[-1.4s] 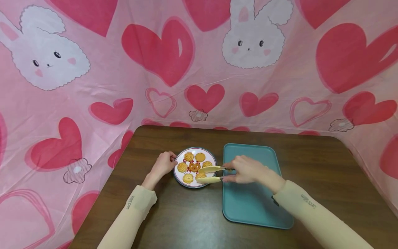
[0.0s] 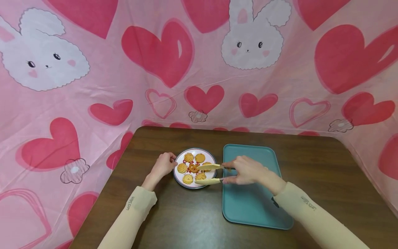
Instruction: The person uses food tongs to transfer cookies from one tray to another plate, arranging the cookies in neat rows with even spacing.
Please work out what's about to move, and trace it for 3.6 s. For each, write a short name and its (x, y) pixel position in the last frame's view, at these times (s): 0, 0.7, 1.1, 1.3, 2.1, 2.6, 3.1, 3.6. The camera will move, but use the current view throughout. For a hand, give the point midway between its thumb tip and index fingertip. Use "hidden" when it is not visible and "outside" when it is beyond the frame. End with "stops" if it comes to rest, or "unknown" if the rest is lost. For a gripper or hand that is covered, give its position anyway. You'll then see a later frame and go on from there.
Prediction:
food tongs with yellow tips: (226, 174) (238, 167) (252, 163) (260, 162) (300, 165) (306, 174) (308, 180) hidden
right hand: (223, 176) (234, 168) (251, 163) (259, 162) (297, 165) (307, 172) (310, 180) unknown

